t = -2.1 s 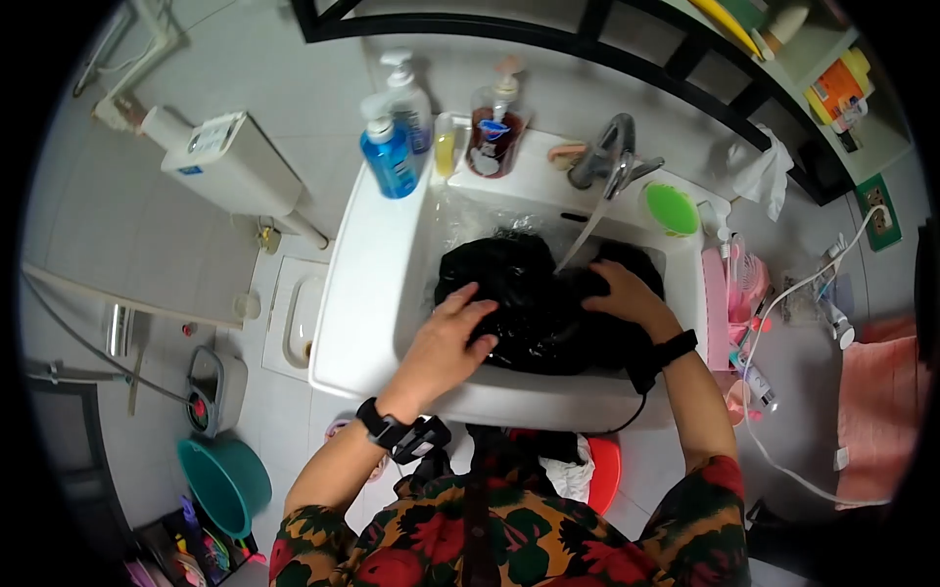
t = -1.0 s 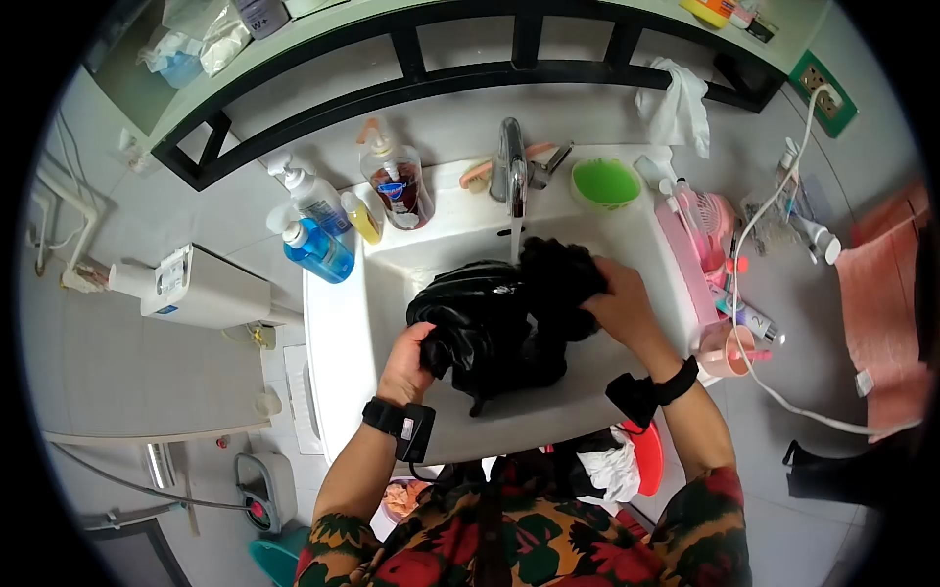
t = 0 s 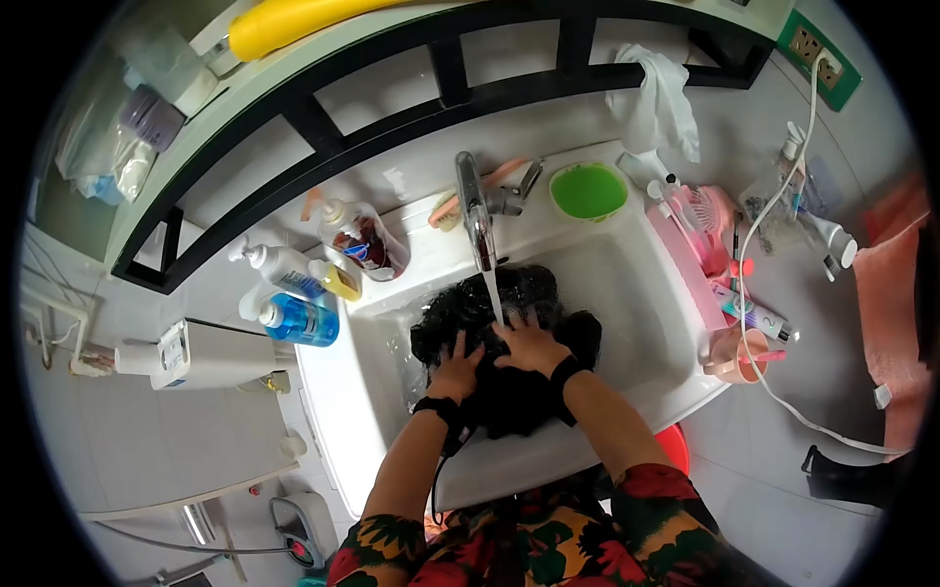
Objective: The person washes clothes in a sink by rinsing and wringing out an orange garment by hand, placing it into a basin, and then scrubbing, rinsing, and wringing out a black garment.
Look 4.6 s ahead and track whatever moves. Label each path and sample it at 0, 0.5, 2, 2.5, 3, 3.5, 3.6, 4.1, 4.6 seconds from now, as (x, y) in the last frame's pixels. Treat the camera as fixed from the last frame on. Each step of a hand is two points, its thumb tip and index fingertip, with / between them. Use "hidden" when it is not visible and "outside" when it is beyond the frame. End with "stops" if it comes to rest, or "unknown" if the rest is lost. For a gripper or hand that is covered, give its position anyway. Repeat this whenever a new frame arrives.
large black garment: (499, 345) (493, 362) (523, 344) (550, 365) (515, 353) (517, 348) (513, 350) (487, 361) (500, 343)
left hand: (478, 379)/(483, 345) (436, 380)/(461, 364) (555, 291)/(554, 279) (610, 300)/(606, 277) (555, 329)/(550, 324) (546, 328)/(571, 315) (541, 330)/(569, 320) (472, 366)/(452, 329) (493, 365)/(489, 337)
right hand: (501, 363)/(497, 322) (612, 301)/(619, 293) (609, 325)/(615, 310) (658, 274)/(667, 245) (605, 320)/(606, 296) (625, 290)/(615, 276) (607, 308)/(578, 297) (543, 355)/(548, 321) (531, 343)/(516, 329)

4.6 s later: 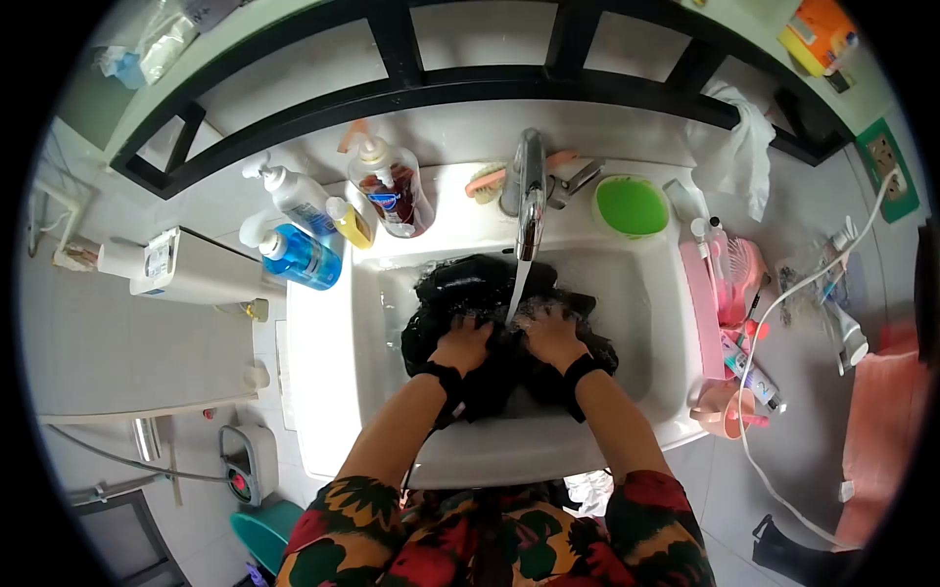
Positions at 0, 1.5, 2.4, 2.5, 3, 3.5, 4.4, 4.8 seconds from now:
small black garment: hidden hidden (515, 368) (524, 375) (497, 378) (556, 385) (523, 406) (507, 386)
large black garment: (499, 330) (491, 355) (469, 427) stops
left hand: (488, 351)/(490, 322) (456, 348)/(444, 337) (487, 381)/(496, 351) (479, 374)/(487, 350) (423, 338)/(425, 329) (463, 410)/(440, 318) (337, 302)/(332, 296) (412, 375)/(408, 365)
right hand: (530, 339)/(519, 321) (546, 346)/(556, 333) (560, 378)/(563, 376) (569, 374)/(571, 371) (660, 346)/(656, 341) (780, 287)/(762, 268) (667, 389)/(670, 375) (616, 405)/(611, 395)

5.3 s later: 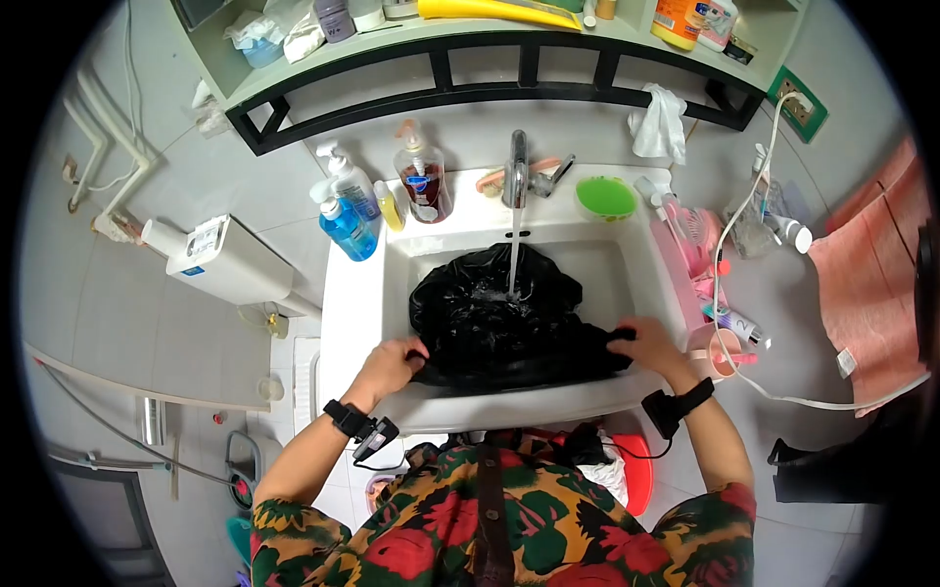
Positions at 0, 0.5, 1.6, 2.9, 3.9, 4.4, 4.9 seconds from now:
small black garment: (514, 349) (521, 233) (541, 289) (504, 201) (511, 320) (535, 187) (524, 205)
left hand: (421, 371)/(425, 363) (335, 169)/(341, 166) (476, 321)/(484, 303) (401, 155)/(407, 135) (485, 323)/(493, 311) (432, 103)/(441, 107) (406, 133)/(423, 128)
right hand: (611, 355)/(618, 335) (720, 180)/(725, 174) (619, 245)/(613, 230) (613, 159)/(614, 158) (542, 320)/(530, 300) (635, 120)/(628, 116) (637, 128)/(628, 121)

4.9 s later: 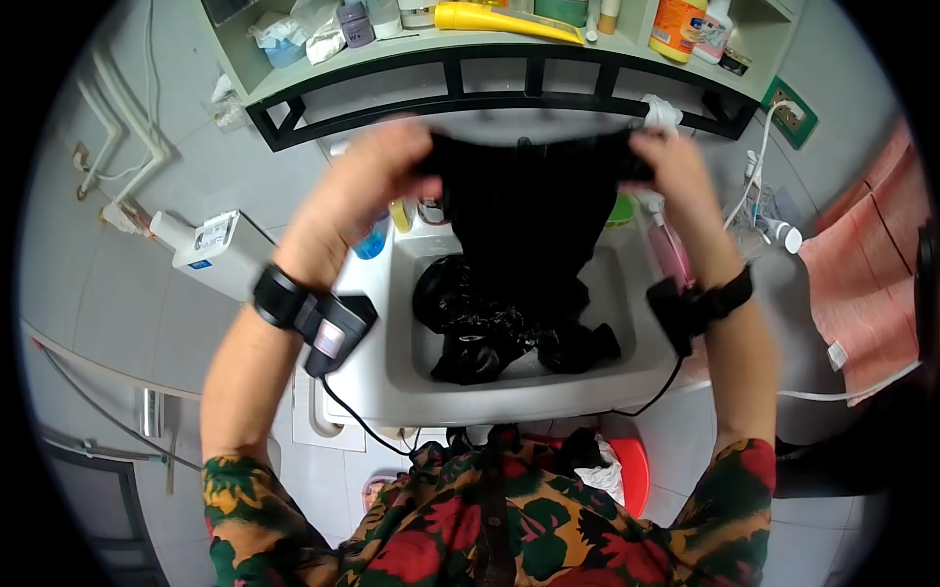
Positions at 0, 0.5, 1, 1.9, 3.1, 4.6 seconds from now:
small black garment: (529, 203) (522, 329) (529, 316) (478, 158) (509, 295) (475, 334)
left hand: (425, 132)/(439, 130) (510, 329)/(518, 313) (514, 312)/(516, 299) (474, 103)/(484, 101) (467, 283)/(505, 288) (463, 314)/(483, 311)
right hand: (633, 135)/(625, 129) (535, 338)/(529, 305) (541, 311)/(545, 302) (558, 164)/(564, 156) (516, 308)/(508, 267) (487, 292)/(492, 260)

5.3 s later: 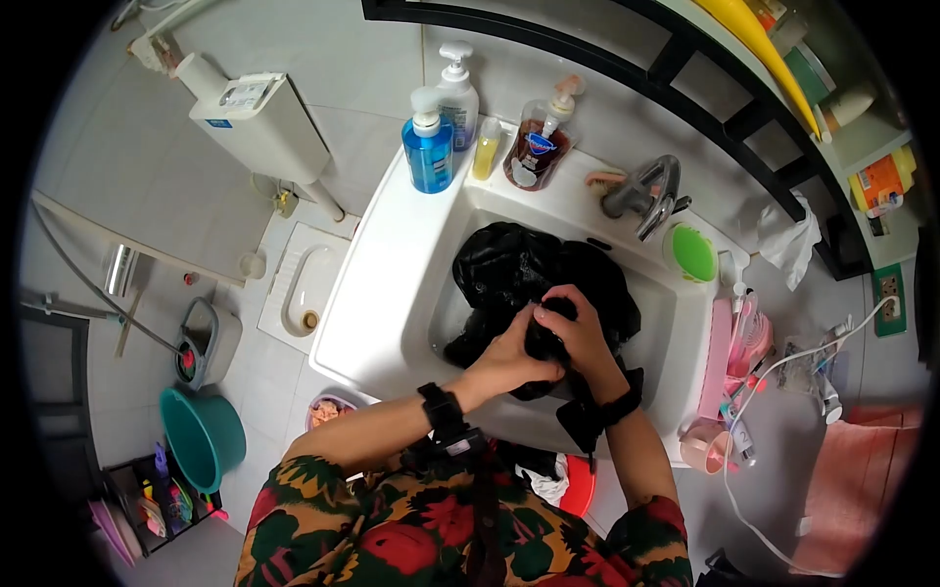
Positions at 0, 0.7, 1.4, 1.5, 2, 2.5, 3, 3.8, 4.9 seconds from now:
small black garment: (549, 335) (545, 347) (532, 332) (531, 328) (530, 322) (317, 426) (329, 428) stops
large black garment: (521, 276) (521, 276) (521, 276) (521, 276) (521, 276) (521, 276) (521, 276) (539, 308) (512, 328)
left hand: (559, 371)/(531, 302) (520, 357)/(566, 351) (564, 373)/(537, 340) (556, 367)/(525, 335) (524, 386)/(497, 348) (290, 451)/(276, 443) (308, 458)/(298, 451) (412, 373)/(412, 351) (454, 368)/(458, 357)
right hand: (544, 311)/(544, 300) (585, 332)/(593, 298) (531, 308)/(538, 303) (527, 303)/(534, 296) (518, 308)/(527, 284) (517, 366)/(519, 349) (523, 389)/(526, 372) (626, 316)/(637, 317) (573, 291)/(582, 288)

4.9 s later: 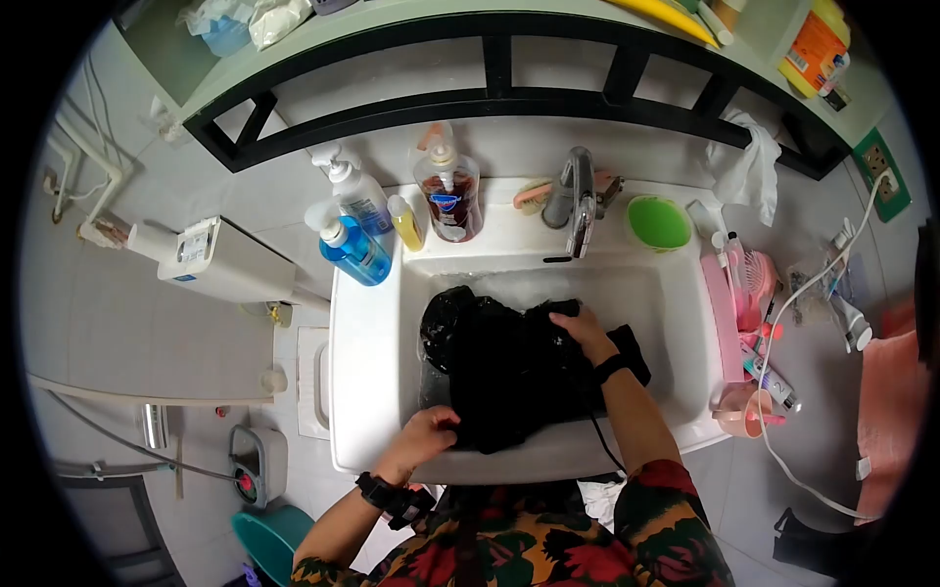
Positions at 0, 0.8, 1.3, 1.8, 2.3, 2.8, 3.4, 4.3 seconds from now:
large black garment: (511, 367) (524, 359) (522, 357) (548, 341) (540, 344) (498, 350) (489, 340) (316, 172)
left hand: (455, 435)/(457, 422) (472, 368)/(464, 334) (475, 405)/(481, 341) (447, 351)/(460, 323) (519, 370)/(483, 314) (439, 340)/(435, 322) (505, 380)/(460, 327) (92, 218)/(128, 120)
right hand: (552, 313)/(564, 303) (506, 378)/(496, 337) (549, 338)/(573, 305) (640, 292)/(631, 276) (486, 362)/(510, 352) (558, 370)/(571, 337) (479, 377)/(497, 368) (441, 373)/(440, 324)

